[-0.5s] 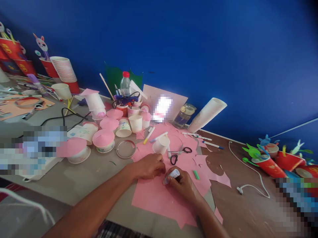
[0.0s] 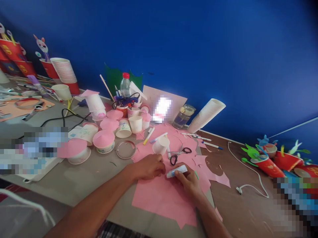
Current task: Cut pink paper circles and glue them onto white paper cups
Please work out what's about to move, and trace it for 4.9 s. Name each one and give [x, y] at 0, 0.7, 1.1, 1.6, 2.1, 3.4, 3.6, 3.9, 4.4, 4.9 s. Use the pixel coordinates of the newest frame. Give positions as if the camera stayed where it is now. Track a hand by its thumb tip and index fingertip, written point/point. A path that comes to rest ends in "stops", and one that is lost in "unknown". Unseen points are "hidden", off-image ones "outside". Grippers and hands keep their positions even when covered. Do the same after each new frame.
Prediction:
white glue stick: [176, 171] [182, 170] [173, 174] [176, 171] [176, 179] [172, 177] [186, 171] [175, 172] [175, 177] [175, 173]
right hand: [174, 171]/[174, 171] [181, 168]/[179, 168] [169, 175]/[168, 178] [175, 171]/[175, 170] [174, 179]/[173, 180] [169, 178]/[168, 181] [183, 170]/[180, 170] [171, 172]/[172, 171] [173, 177]/[172, 177] [172, 173]/[171, 172]

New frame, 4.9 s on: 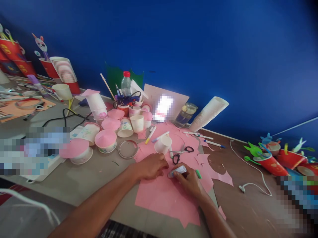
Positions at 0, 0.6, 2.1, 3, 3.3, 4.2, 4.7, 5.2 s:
white glue stick: [177, 172] [179, 170] [178, 171] [177, 170] [177, 170] [177, 172] [184, 172] [175, 176]
right hand: [174, 172]/[173, 171] [177, 170]/[177, 169] [174, 171]/[173, 170] [174, 171]/[173, 168] [174, 170]/[174, 167] [174, 172]/[172, 171] [183, 170]/[182, 170] [172, 177]/[170, 179]

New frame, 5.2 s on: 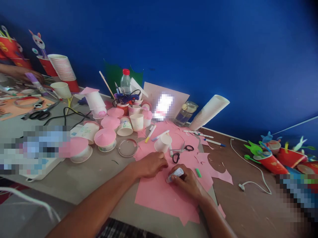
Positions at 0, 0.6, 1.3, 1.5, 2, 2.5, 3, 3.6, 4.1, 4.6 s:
white glue stick: [175, 175] [185, 162] [179, 163] [179, 163] [185, 161] [187, 162] [191, 161] [192, 163] [189, 159] [187, 159]
pink paper circle: [163, 176] [163, 176] [163, 176] [163, 176] [168, 167] [173, 163] [178, 158] [179, 158] [176, 160] [176, 161]
left hand: [164, 167]/[164, 171] [164, 164]/[167, 167] [164, 169]/[165, 161] [163, 168]/[164, 161] [164, 165]/[165, 159] [171, 157]/[169, 150] [172, 158]/[164, 161] [174, 163]/[171, 162] [175, 163]/[173, 159] [175, 165]/[172, 164]
right hand: [172, 176]/[170, 177] [182, 163]/[180, 154] [180, 170]/[175, 157] [180, 170]/[175, 156] [181, 165]/[181, 153] [180, 167]/[180, 154] [184, 163]/[187, 151] [187, 163]/[188, 153] [183, 163]/[185, 152] [181, 162]/[184, 152]

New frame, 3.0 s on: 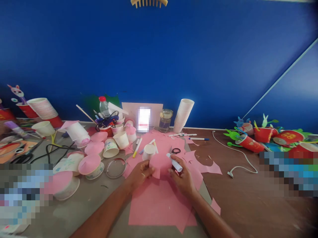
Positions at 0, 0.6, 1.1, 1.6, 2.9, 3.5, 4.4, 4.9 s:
left hand: [156, 167]/[151, 172] [159, 171]/[158, 171] [160, 171]/[159, 167] [161, 173]/[159, 173] [162, 171]/[159, 176] [161, 171]/[157, 178] [162, 172]/[161, 177] [162, 172]/[163, 177]

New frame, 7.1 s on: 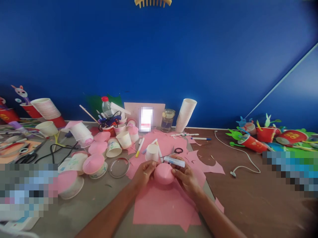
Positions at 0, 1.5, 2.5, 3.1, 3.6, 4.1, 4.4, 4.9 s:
white glue stick: [174, 161] [182, 158] [184, 158] [185, 157] [183, 158] [181, 158] [185, 157] [184, 159]
pink paper circle: [164, 174] [163, 170] [139, 154] [137, 156] [134, 155] stops
white paper cup: [152, 153] [152, 153] [152, 153] [152, 153] [152, 153] [153, 154] [157, 163] [164, 176]
left hand: [157, 162]/[161, 170] [157, 165]/[152, 173] [134, 148]/[134, 147] [134, 151]/[136, 149] [153, 159]/[145, 145] [152, 159]/[149, 146] [154, 169]/[151, 151] [165, 187]/[164, 167]
right hand: [172, 170]/[172, 158] [180, 161]/[179, 154] [181, 160]/[181, 153] [182, 160]/[181, 153] [182, 160]/[180, 153] [181, 160]/[178, 155] [185, 159]/[182, 152] [186, 158]/[183, 160]

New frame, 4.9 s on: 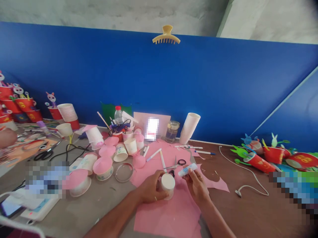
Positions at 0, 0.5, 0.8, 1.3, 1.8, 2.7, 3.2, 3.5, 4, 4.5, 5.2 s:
white glue stick: [187, 170] [187, 170] [178, 169] [173, 171] [173, 172] [172, 177] [173, 180] [171, 176] [177, 168] [179, 175] [174, 175]
left hand: [168, 196]/[167, 176] [166, 198]/[170, 181] [167, 198]/[170, 182] [168, 198]/[169, 184] [169, 198]/[171, 183] [169, 198]/[171, 183] [169, 198]/[171, 182] [169, 199]/[170, 183] [170, 199]/[170, 182] [170, 199]/[170, 183] [170, 199]/[171, 181]
right hand: [190, 168]/[187, 171] [188, 168]/[185, 171] [176, 166]/[177, 172] [172, 170]/[171, 172] [170, 171]/[171, 175] [168, 176]/[168, 180] [169, 180]/[171, 185] [167, 177]/[167, 177] [173, 169]/[178, 177] [175, 177]/[180, 183] [174, 175]/[170, 175]

